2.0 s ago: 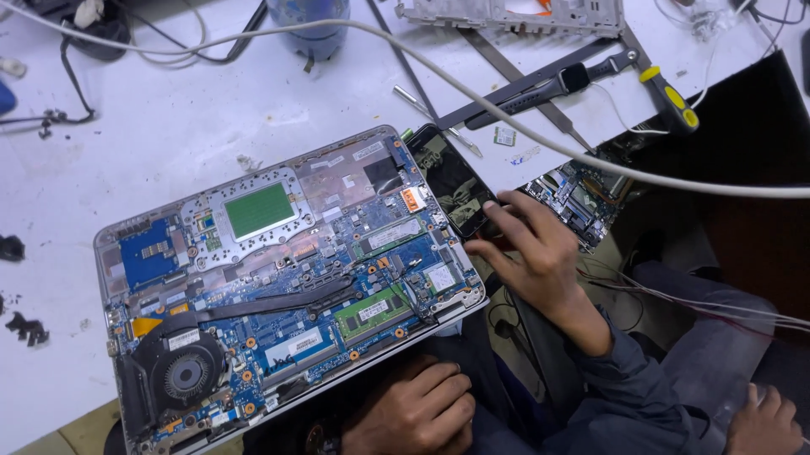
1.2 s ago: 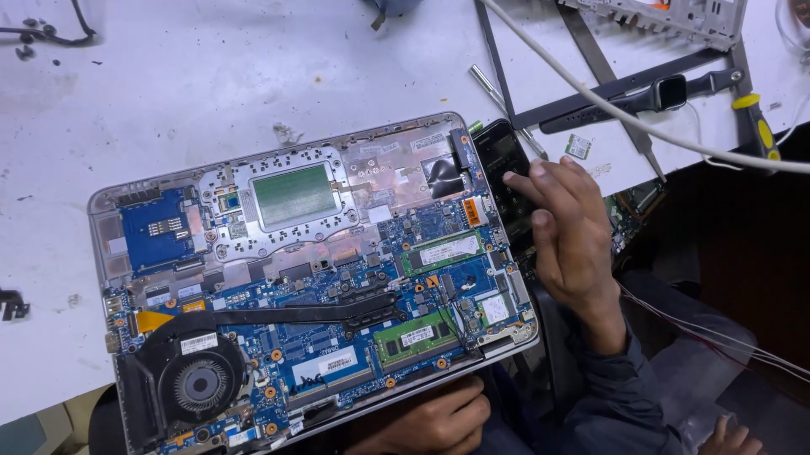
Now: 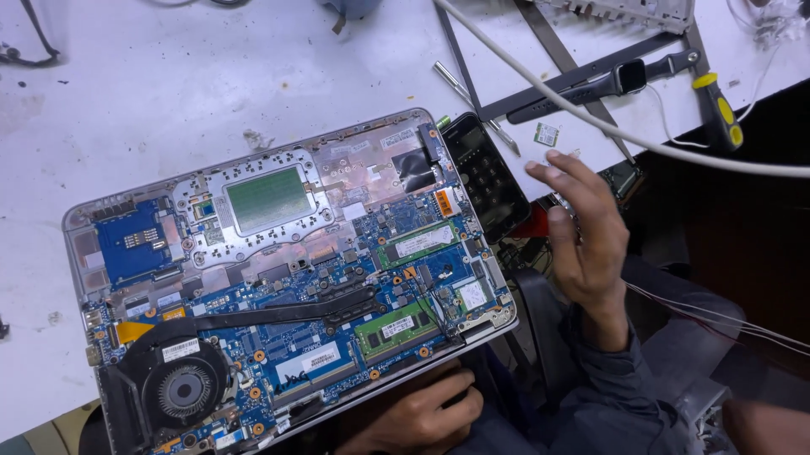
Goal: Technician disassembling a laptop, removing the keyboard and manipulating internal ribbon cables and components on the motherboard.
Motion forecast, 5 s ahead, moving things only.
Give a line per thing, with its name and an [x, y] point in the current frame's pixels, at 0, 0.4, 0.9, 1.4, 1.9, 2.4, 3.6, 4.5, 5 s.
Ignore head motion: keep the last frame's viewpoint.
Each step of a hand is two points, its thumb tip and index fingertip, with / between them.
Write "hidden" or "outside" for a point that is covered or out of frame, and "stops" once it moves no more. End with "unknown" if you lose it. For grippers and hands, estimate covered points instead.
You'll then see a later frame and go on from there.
left hand: [477, 403]/[474, 403] outside/[515, 450] outside/[520, 451] [532, 443]/[527, 446] [532, 438]/[528, 429] [515, 454]/[508, 443] [484, 369]/[459, 321] [462, 334]/[455, 318] [496, 419]/[508, 413]
right hand: [557, 209]/[547, 177] [782, 253]/[780, 246] [785, 304]/[787, 294] [767, 294]/[771, 285] [782, 262]/[777, 248] outside/[535, 446] [566, 310]/[566, 307] [543, 266]/[547, 261] [523, 440]/[514, 432]

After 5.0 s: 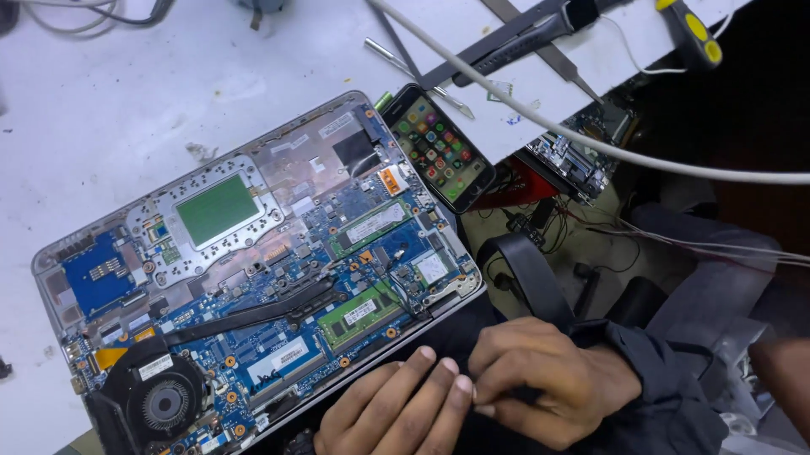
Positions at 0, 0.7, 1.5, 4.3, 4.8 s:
left hand: [460, 388]/[469, 381] [529, 416]/[521, 409] [530, 411]/[525, 401] [527, 418]/[526, 407] [540, 412]/[536, 401]
right hand: [484, 406]/[479, 399] [647, 155]/[654, 165] [607, 165]/[612, 183] unknown

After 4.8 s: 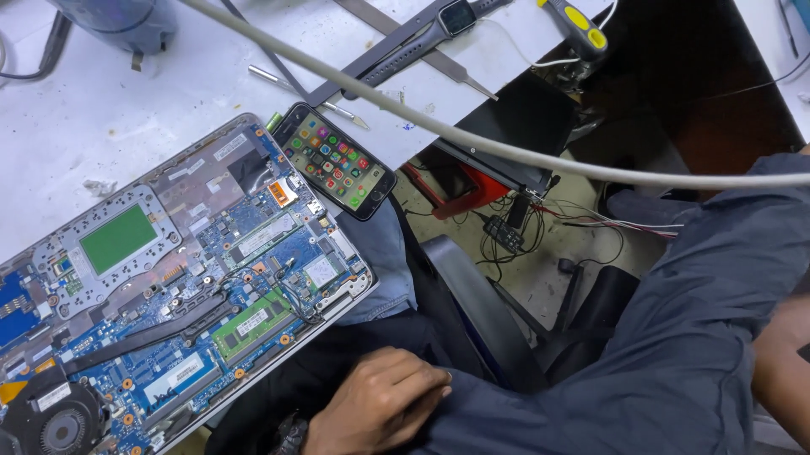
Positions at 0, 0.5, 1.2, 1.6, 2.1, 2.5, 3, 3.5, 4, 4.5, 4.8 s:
black HP laptop screen assembly: [513, 129] [513, 129] [513, 129] [513, 129] [502, 149] [496, 151] [536, 178] [688, 235] [809, 169] [322, 321] hidden
left hand: [446, 390]/[446, 381] [445, 399]/[444, 390] [443, 402]/[443, 393] [447, 390]/[446, 380] [441, 389]/[442, 381] [437, 394]/[438, 386] [429, 409]/[431, 399] [430, 429]/[427, 420] outside outside outside

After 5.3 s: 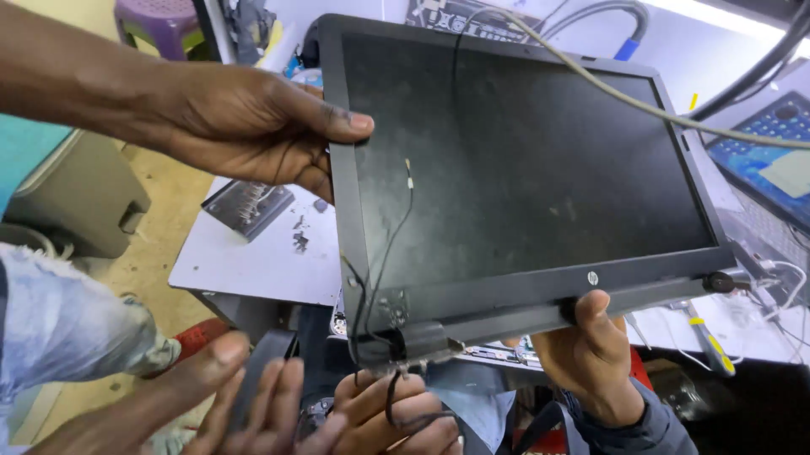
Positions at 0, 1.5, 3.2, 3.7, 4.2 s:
black HP laptop screen assembly: [519, 177] [251, 116] outside stops
left hand: [361, 131]/[354, 148] [131, 315]/[168, 294] unknown
right hand: [596, 292]/[528, 292] [350, 200]/[308, 249] [329, 295]/[304, 207] [371, 303]/[341, 272] [482, 334]/[460, 310]

